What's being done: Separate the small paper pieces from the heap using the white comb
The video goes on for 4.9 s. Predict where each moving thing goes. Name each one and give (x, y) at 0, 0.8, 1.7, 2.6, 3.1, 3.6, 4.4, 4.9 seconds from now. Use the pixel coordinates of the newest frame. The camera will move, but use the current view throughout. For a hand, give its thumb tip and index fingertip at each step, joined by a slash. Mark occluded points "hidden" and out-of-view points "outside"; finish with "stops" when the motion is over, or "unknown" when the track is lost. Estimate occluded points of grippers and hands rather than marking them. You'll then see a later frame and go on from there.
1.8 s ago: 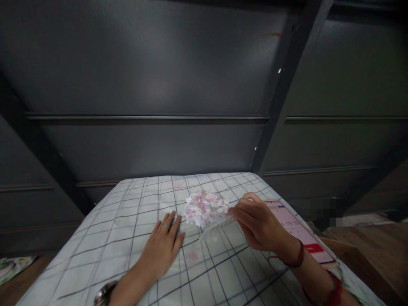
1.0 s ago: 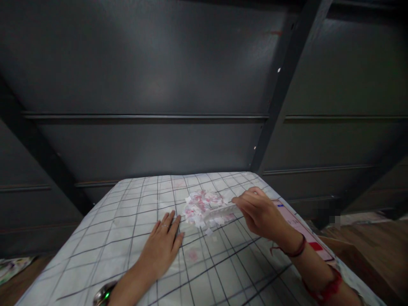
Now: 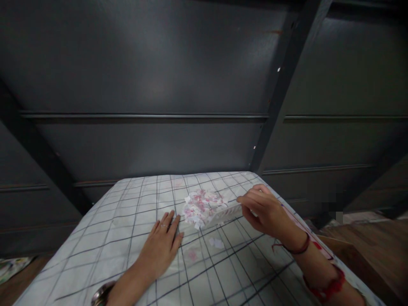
white plastic comb: (224, 217) (219, 223) (223, 217) (219, 216) (219, 217) (221, 219) (217, 216) (221, 220)
right hand: (245, 204)/(238, 206) (240, 211)/(230, 210) (241, 207)/(234, 209) (239, 207)/(230, 205) (238, 208)/(231, 209) (239, 209)/(231, 209) (237, 210)/(227, 209) (242, 210)/(231, 209)

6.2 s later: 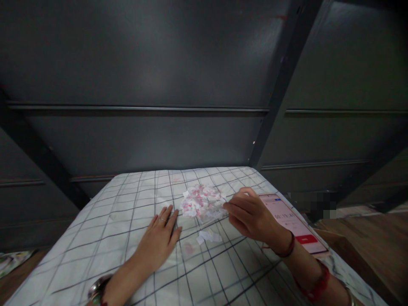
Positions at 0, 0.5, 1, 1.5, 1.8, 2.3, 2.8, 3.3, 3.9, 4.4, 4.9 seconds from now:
white plastic comb: (212, 218) (211, 225) (228, 221) (231, 216) (231, 213) (226, 215) (224, 217) (229, 222) (228, 220) (228, 225) (229, 227)
small white paper pieces: (209, 237) (209, 237) (214, 245) (214, 246) (214, 246) (214, 246) (214, 246) (213, 246) (212, 244) (213, 249) (213, 253)
left hand: (179, 228)/(177, 212) (173, 223)/(174, 211) stops
right hand: (233, 209)/(224, 210) (230, 213)/(221, 214) (245, 203)/(240, 207) (247, 200)/(243, 204) (249, 199)/(244, 203) (245, 201)/(240, 204) (244, 203)/(238, 205) (248, 204)/(243, 209) (247, 204)/(240, 207) (247, 207)/(242, 212) (246, 207)/(240, 211)

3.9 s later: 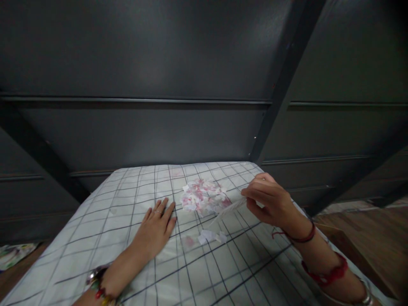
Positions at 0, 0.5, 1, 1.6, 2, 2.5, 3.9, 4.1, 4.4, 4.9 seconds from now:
white plastic comb: (228, 213) (229, 219) (230, 220) (230, 204) (230, 207) (229, 216) (225, 211) (222, 206) (223, 211) (215, 214)
small white paper pieces: (212, 237) (214, 242) (214, 246) (220, 255) stops
left hand: (174, 218)/(174, 205) (174, 218)/(174, 204) (173, 216)/(175, 203) (189, 242)/(215, 244) (189, 234)/(208, 232) (181, 232)/(197, 227) (174, 216)/(176, 205) stops
right hand: (248, 198)/(241, 201) (248, 201)/(243, 206) (247, 201)/(241, 205) (251, 191)/(245, 194) (251, 194)/(244, 196) (249, 197)/(243, 201) (242, 196)/(237, 200) (244, 194)/(239, 197) (245, 197)/(239, 200) (235, 202)/(229, 204)

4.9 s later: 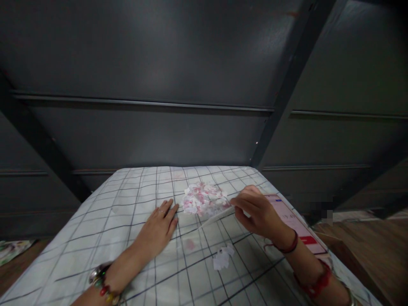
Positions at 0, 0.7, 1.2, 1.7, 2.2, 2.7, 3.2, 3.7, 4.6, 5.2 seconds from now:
white plastic comb: (217, 217) (218, 207) (216, 212) (213, 222) (225, 226) (222, 228) (210, 230) (241, 205) (242, 210) (248, 207)
right hand: (238, 205)/(231, 207) (238, 201)/(231, 201) (237, 204)/(229, 204) (236, 208)/(227, 210) (243, 209)/(236, 212) (240, 211)/(234, 214) (236, 213)/(226, 215) (260, 194)/(256, 198) (263, 196)/(258, 200) (267, 192)/(262, 198)

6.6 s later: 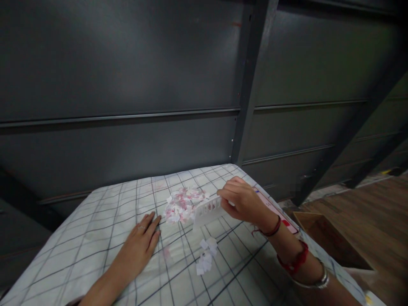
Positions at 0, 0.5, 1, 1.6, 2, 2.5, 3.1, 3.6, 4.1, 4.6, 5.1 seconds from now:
white plastic comb: (209, 212) (194, 223) (186, 232) (229, 215) (225, 214) (216, 213) (206, 211) (208, 207) (203, 210) (200, 217) (198, 227)
right hand: (224, 197)/(222, 204) (212, 206)/(210, 214) (207, 214)/(203, 220) (240, 193)/(241, 202) (237, 193)/(237, 201) (230, 195)/(229, 202) (222, 199)/(220, 206) (224, 195)/(221, 201) (220, 198)/(217, 204) (216, 203)/(212, 207) (212, 209)/(207, 214)

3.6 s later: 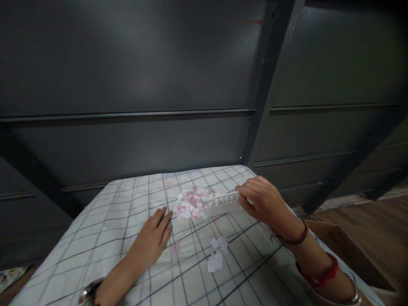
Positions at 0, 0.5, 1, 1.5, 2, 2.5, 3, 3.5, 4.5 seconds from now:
white plastic comb: (223, 204) (219, 207) (216, 213) (214, 223) (215, 222) (208, 222) (230, 202) (222, 208) (208, 219)
left hand: (170, 226)/(172, 213) (169, 226)/(171, 213) (170, 226)/(171, 213) (169, 226)/(171, 214) (169, 227)/(171, 214) (169, 226)/(171, 214) (169, 227)/(171, 214) (164, 224)/(166, 212) (159, 224)/(160, 211)
right hand: (240, 194)/(237, 200) (236, 197)/(233, 202) (233, 200)/(228, 204) (230, 207)/(224, 211) (234, 204)/(226, 206) (227, 208)/(218, 209) (246, 191)/(242, 195) (239, 195)/(236, 200) (229, 202)/(226, 207)

